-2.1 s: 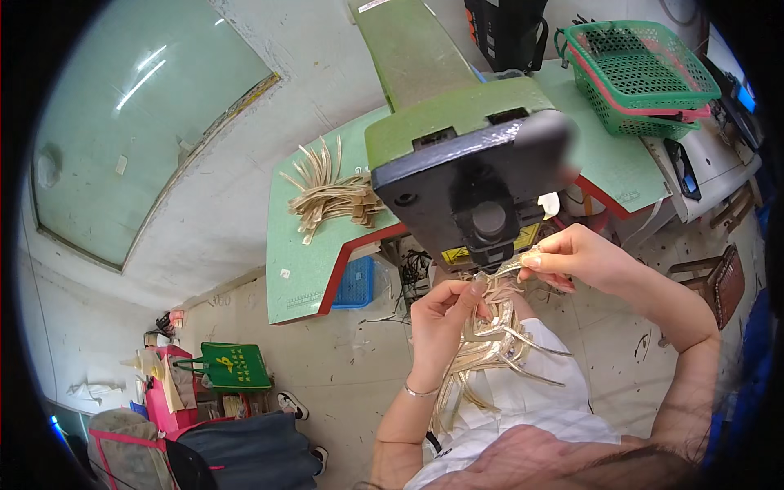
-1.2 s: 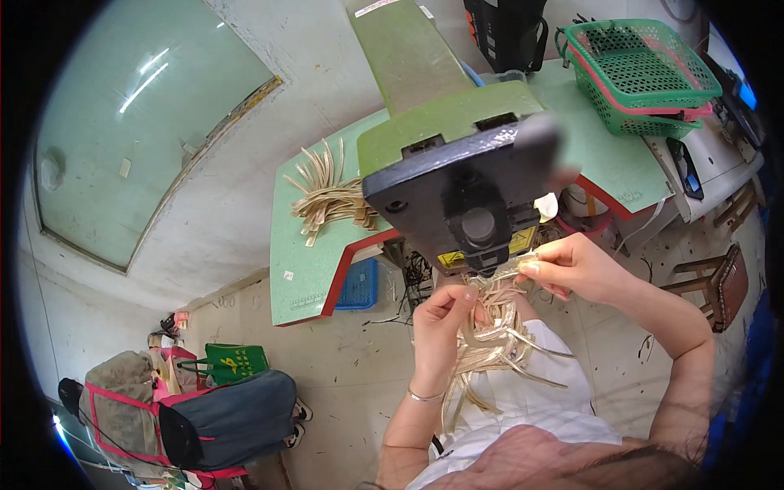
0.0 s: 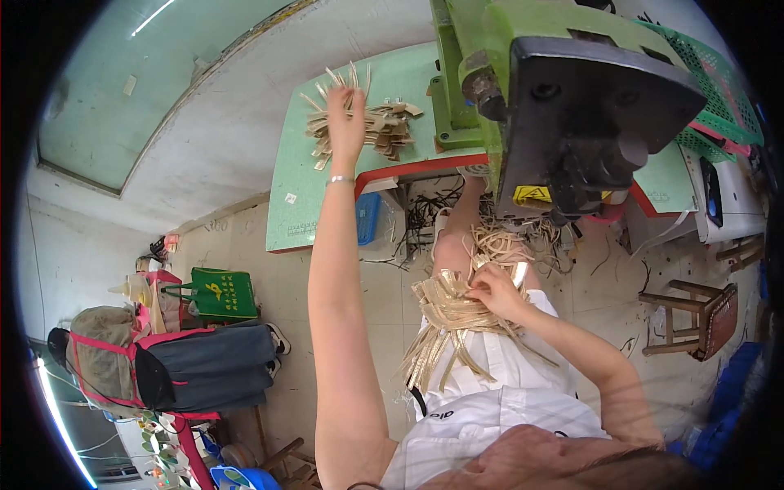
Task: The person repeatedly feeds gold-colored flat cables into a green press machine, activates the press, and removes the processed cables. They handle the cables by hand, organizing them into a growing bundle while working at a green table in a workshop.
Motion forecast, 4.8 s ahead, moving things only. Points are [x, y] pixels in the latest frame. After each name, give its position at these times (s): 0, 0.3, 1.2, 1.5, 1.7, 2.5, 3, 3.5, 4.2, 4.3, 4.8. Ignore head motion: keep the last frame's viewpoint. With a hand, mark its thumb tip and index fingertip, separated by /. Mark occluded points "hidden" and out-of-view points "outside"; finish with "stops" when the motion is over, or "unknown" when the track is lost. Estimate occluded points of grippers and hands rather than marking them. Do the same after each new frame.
gold flat cable: hidden [493, 275] [505, 239] [488, 240] [484, 236] [497, 271] [556, 231] [523, 237] [546, 226] [545, 225] [519, 234]
left hand: [367, 103]/[357, 96] [464, 265]/[460, 247] [435, 220]/[443, 230] [412, 202]/[422, 205] [523, 255]/[533, 245] [499, 289]/[506, 285] [536, 241]/[539, 260] [479, 254]/[492, 268] [497, 244]/[503, 259] [486, 247]/[494, 264] [458, 262]/[470, 282]
right hand: [471, 293]/[472, 282] [509, 287]/[507, 279] [553, 237]/[530, 194] [560, 228]/[552, 200] [546, 236]/[526, 196] [520, 305]/[505, 269] [575, 238]/[573, 244] [545, 240]/[541, 245] [595, 211]/[600, 241] [599, 179]/[596, 228] [571, 191]/[571, 225]

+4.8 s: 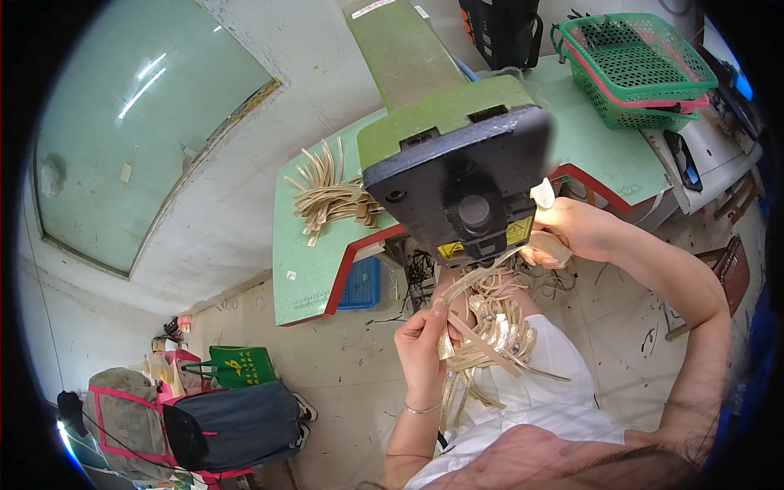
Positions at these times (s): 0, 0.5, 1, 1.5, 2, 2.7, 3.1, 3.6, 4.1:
gold flat cable: [483, 271] [465, 282] [469, 276] [463, 285] [294, 190] hidden hidden hidden hidden
gold flat cable: hidden hidden hidden hidden hidden [445, 331] [441, 335] [513, 266] [472, 278]
left hand: [436, 307]/[452, 322] [423, 314]/[440, 332] [453, 294]/[446, 277] [448, 304]/[452, 310] [323, 168]/[316, 180] [426, 332]/[420, 322] [428, 322]/[428, 320] [490, 285]/[499, 286] [420, 277]/[431, 281]
right hand: [519, 221]/[528, 250] [513, 260]/[526, 273] [490, 272]/[507, 274] [498, 279]/[509, 289] [512, 302]/[514, 308] [463, 355]/[459, 343] [459, 344]/[456, 339] [534, 253]/[535, 245] [515, 247]/[514, 226]

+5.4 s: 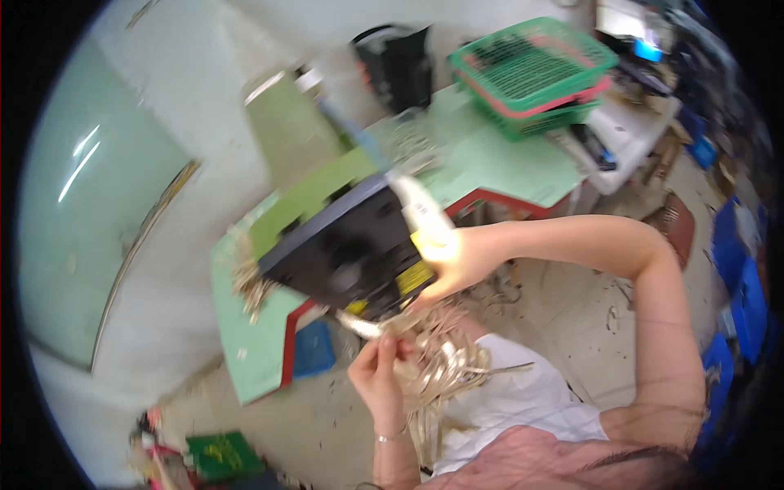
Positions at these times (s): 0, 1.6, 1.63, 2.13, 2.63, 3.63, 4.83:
gold flat cable: [390, 325] [415, 317] [414, 317] [444, 289] [460, 285] [402, 322] [371, 341]
left hand: [386, 336]/[400, 339] [399, 348]/[411, 341] [398, 346]/[408, 340] [405, 328]/[407, 335] [421, 321]/[425, 327] [375, 360]/[386, 364] [351, 361]/[366, 366]
right hand: [424, 311]/[417, 279] [431, 307]/[435, 303] [429, 309]/[432, 301] [444, 265]/[446, 252] [494, 252]/[465, 265] [446, 293]/[439, 291] [419, 330]/[425, 344]

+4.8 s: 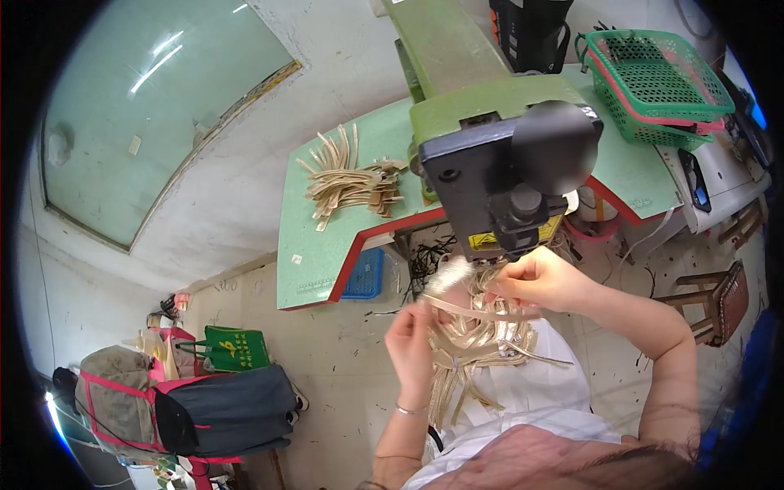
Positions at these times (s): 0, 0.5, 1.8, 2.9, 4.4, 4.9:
gold flat cable: [443, 284] [367, 177] hidden hidden hidden hidden
gold flat cable: hidden hidden [520, 275] [461, 275] [536, 258] [499, 274]
left hand: [416, 298]/[429, 307] [368, 163]/[361, 169] [497, 296]/[502, 300] [500, 284]/[510, 280] [514, 276]/[524, 284] [470, 300]/[483, 294]
right hand: [497, 289]/[496, 305] [488, 350]/[489, 348] [543, 275]/[552, 264] [530, 250]/[537, 225] [552, 252]/[561, 273] [517, 271]/[517, 276]

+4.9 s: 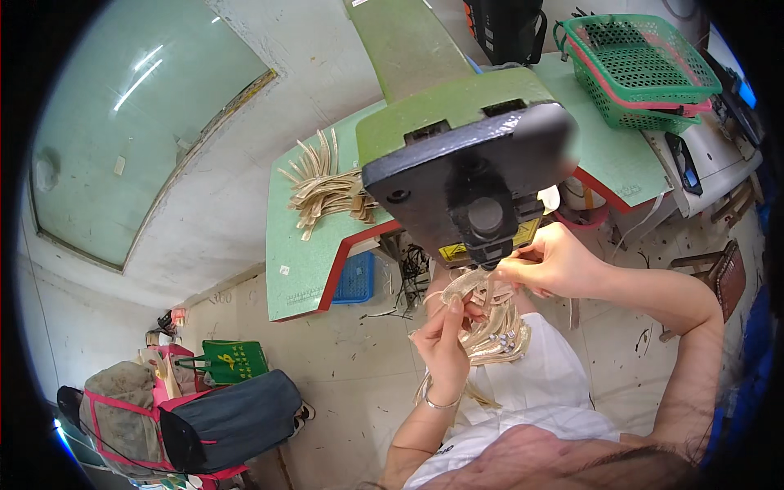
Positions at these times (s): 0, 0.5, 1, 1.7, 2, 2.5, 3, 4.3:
gold flat cable: [485, 276] [492, 273] [481, 272] [492, 265] [466, 279] [444, 281] [470, 278] hidden
left hand: [457, 303]/[471, 296] [468, 295]/[482, 290] [466, 277]/[465, 280] [452, 298]/[463, 308] [429, 309]/[444, 320] [416, 310]/[424, 310] [458, 292]/[457, 295] [481, 315]/[486, 325]
right hand: [503, 272]/[503, 276] [514, 266]/[515, 272] [494, 271]/[498, 249] [533, 219]/[526, 254] [519, 254]/[525, 272] [498, 273]/[507, 275] [506, 274]/[516, 287] [524, 294]/[522, 282]

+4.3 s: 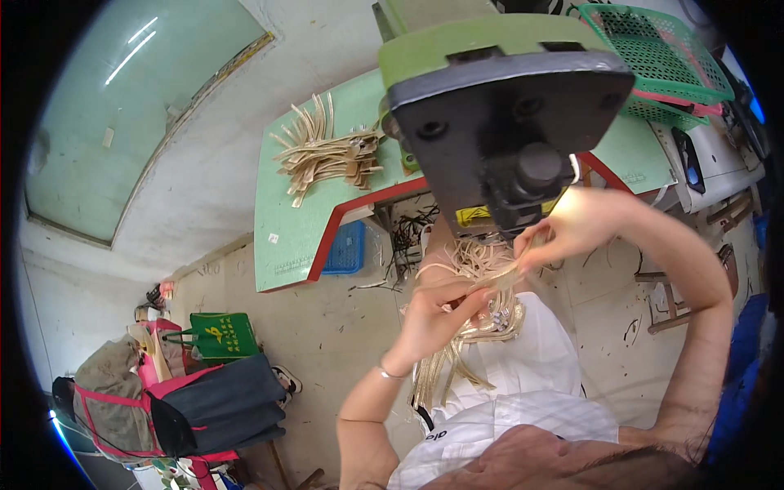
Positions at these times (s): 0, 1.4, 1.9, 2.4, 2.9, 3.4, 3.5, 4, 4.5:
gold flat cable: [500, 278] [448, 250] [433, 251] [517, 266] [528, 233] [485, 246] [484, 247] [524, 228] [529, 221]
left hand: [483, 291]/[487, 301] [507, 260]/[515, 258] [446, 266]/[457, 268] [494, 281]/[496, 263] [502, 256]/[510, 258] [459, 273]/[470, 270] [458, 265]/[466, 264] [472, 257]/[474, 268] [476, 252]/[485, 258]
right hand: [531, 272]/[529, 259] [513, 241]/[492, 208] [506, 249]/[501, 222] [530, 279]/[527, 282] [555, 234]/[561, 255] [513, 243]/[513, 243] [511, 245]/[513, 233] [543, 198]/[542, 178] [581, 184]/[538, 200]

